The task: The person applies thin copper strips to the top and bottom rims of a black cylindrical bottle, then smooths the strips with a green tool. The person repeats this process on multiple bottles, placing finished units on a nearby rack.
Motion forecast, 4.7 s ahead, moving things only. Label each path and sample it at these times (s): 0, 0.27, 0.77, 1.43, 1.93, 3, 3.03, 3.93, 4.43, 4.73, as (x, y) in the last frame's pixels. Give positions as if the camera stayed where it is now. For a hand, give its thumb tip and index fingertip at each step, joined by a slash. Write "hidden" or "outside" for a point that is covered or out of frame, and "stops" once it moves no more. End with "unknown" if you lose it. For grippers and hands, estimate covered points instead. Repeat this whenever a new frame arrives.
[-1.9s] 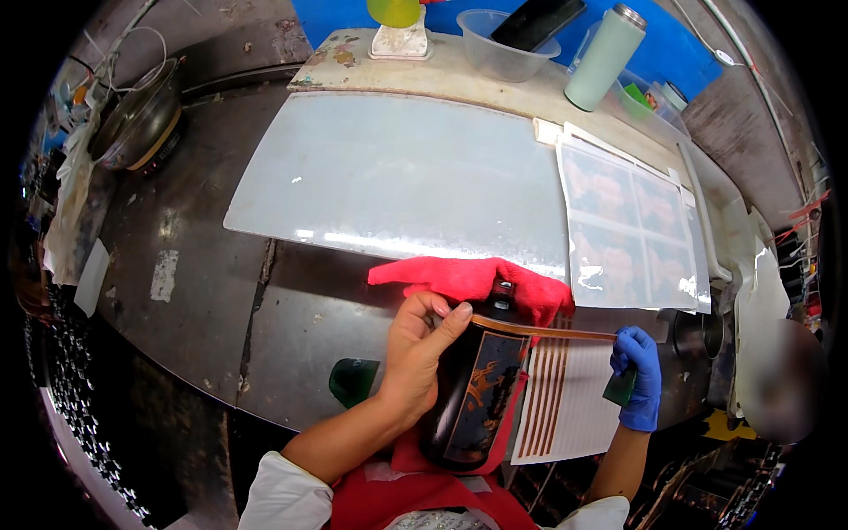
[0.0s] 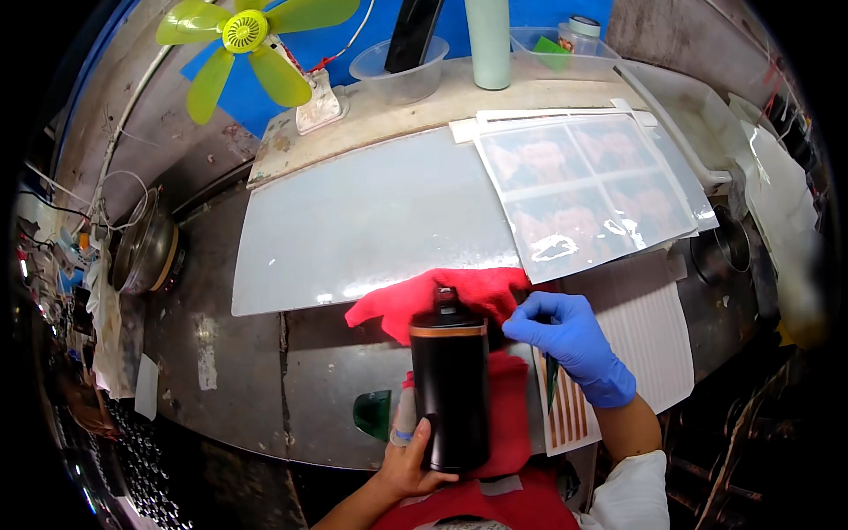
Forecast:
green squeegee: (550, 378) (556, 377) (522, 383) (522, 386) (552, 362) (503, 394) (498, 393) (518, 378) (530, 389) (510, 369)
left hand: (467, 483)/(432, 418) (487, 480)/(460, 419) (452, 420)/(396, 346) (436, 358)/(420, 313) (445, 354)/(448, 322) (442, 353)/(447, 315) (445, 354)/(443, 309) (465, 380)/(412, 305) (456, 384)/(406, 326) (452, 358)/(397, 296)
right hand: (514, 325)/(515, 325) (516, 324)/(515, 326) (481, 338)/(484, 317) (482, 351)/(475, 314) (543, 301)/(517, 311) (473, 345)/(485, 335) (470, 345)/(483, 334) (491, 322)/(501, 324) (493, 344)/(499, 330) (467, 324)/(463, 314)

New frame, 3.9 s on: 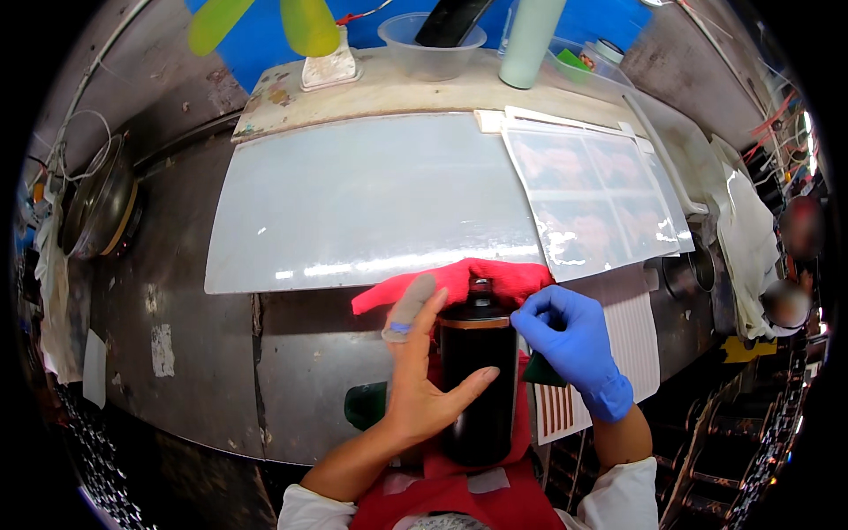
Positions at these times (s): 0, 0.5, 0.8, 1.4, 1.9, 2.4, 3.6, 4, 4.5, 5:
black cylindrical bottle: (477, 376) (484, 373) (485, 380) (483, 378) (482, 385) (462, 366) (463, 379) (458, 367) (463, 374) (460, 377)
thin copper strip: (477, 323) (469, 324) (452, 326) (445, 327) (453, 320) (445, 314) (457, 310) (445, 313) (449, 311) (457, 307)
green squeegee: (542, 371) (550, 381) (535, 363) (536, 360) (559, 355) (508, 317) (532, 336) (511, 333) (520, 331) (545, 336)
left hand: (489, 374)/(438, 295) (482, 378)/(444, 319) (481, 352)/(430, 285) (479, 315)/(441, 264) (483, 323)/(445, 265) (513, 454)/(503, 395) (474, 457)/(421, 383) (491, 451)/(494, 408) (485, 456)/(454, 399) (469, 464)/(425, 390)
right hand: (518, 317)/(523, 319) (519, 338)/(520, 324) (499, 318)/(490, 307) (501, 309)/(494, 312) (565, 322)/(547, 307) (515, 315)/(524, 277) (536, 317)/(538, 293) (515, 318)/(523, 290) (520, 314)/(527, 289) (552, 318)/(556, 298)

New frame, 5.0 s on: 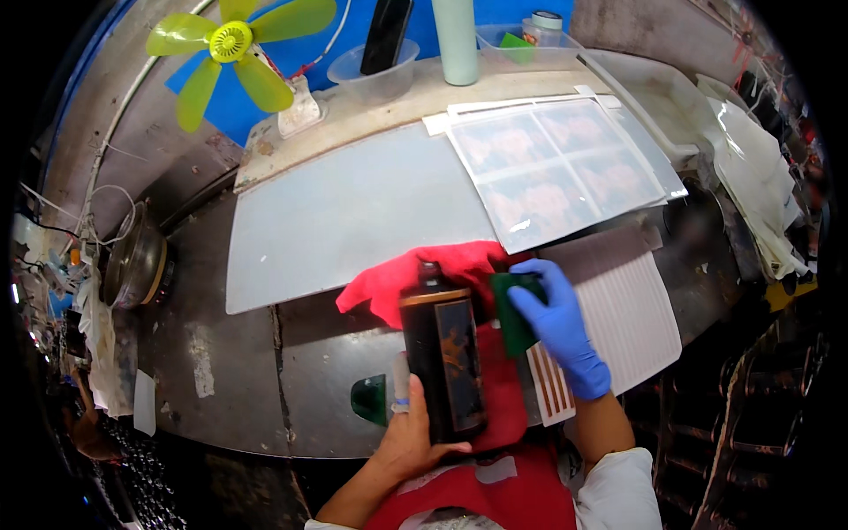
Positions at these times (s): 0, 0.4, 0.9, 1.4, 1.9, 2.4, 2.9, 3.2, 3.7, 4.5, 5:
thin copper strip: (435, 297) (430, 290) (428, 283) (432, 276) (442, 278) (432, 283) stops
thin copper strip: (565, 370) (565, 370) (561, 337) (561, 347) (555, 380) outside (472, 454) (491, 435) (495, 431) (499, 425) (505, 417)
green squeegee: (514, 310) (592, 382) (586, 443) (603, 446) (635, 430) (579, 522) (644, 428) (639, 406) (635, 399) (625, 394) (606, 407)
left hand: (468, 447)/(407, 374) (466, 451)/(401, 372) (463, 448)/(404, 368) (456, 435)/(411, 371) (465, 427)/(414, 371) (474, 489)/(503, 453) (424, 446)/(421, 444) (441, 438)/(436, 439) (444, 436)/(432, 429) (438, 432)/(418, 414) (477, 434)/(436, 371)
right hand: (516, 291)/(520, 270) (589, 344)/(597, 349) (591, 405)/(587, 412) (601, 406)/(591, 408) (624, 386)/(624, 387) (534, 469)/(540, 461) (624, 386)/(626, 385) (618, 367)/(618, 371) (614, 361)/(615, 365) (602, 362)/(603, 367) (579, 375)/(582, 377)

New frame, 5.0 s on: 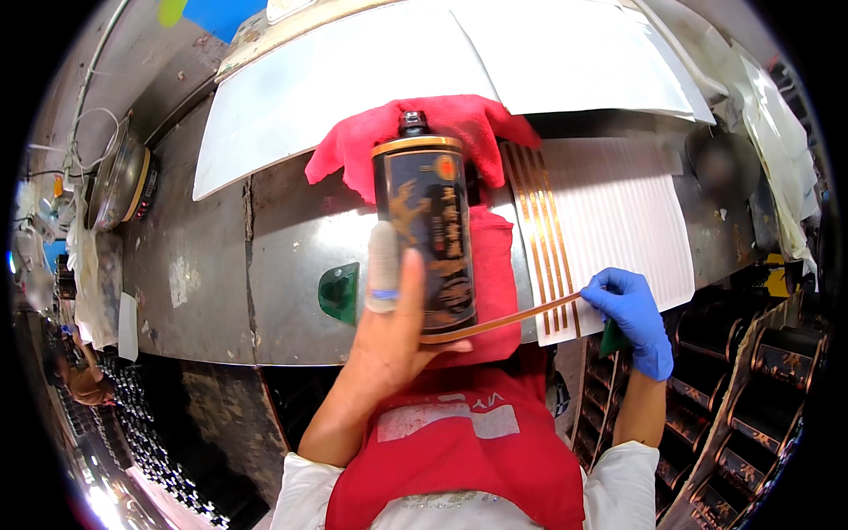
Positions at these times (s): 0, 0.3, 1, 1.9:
thin copper strip: (497, 322) (475, 334) (450, 340) (433, 340)
green squeegee: (612, 338) (581, 355) (554, 363) (514, 384)
left hand: (460, 345)/(416, 252) (444, 348)/(367, 251) (437, 331)/(377, 252) (446, 346)/(370, 246)
right hand: (585, 292)/(588, 296) (555, 310)/(559, 311) (518, 319)/(523, 316) (471, 337)/(476, 333)

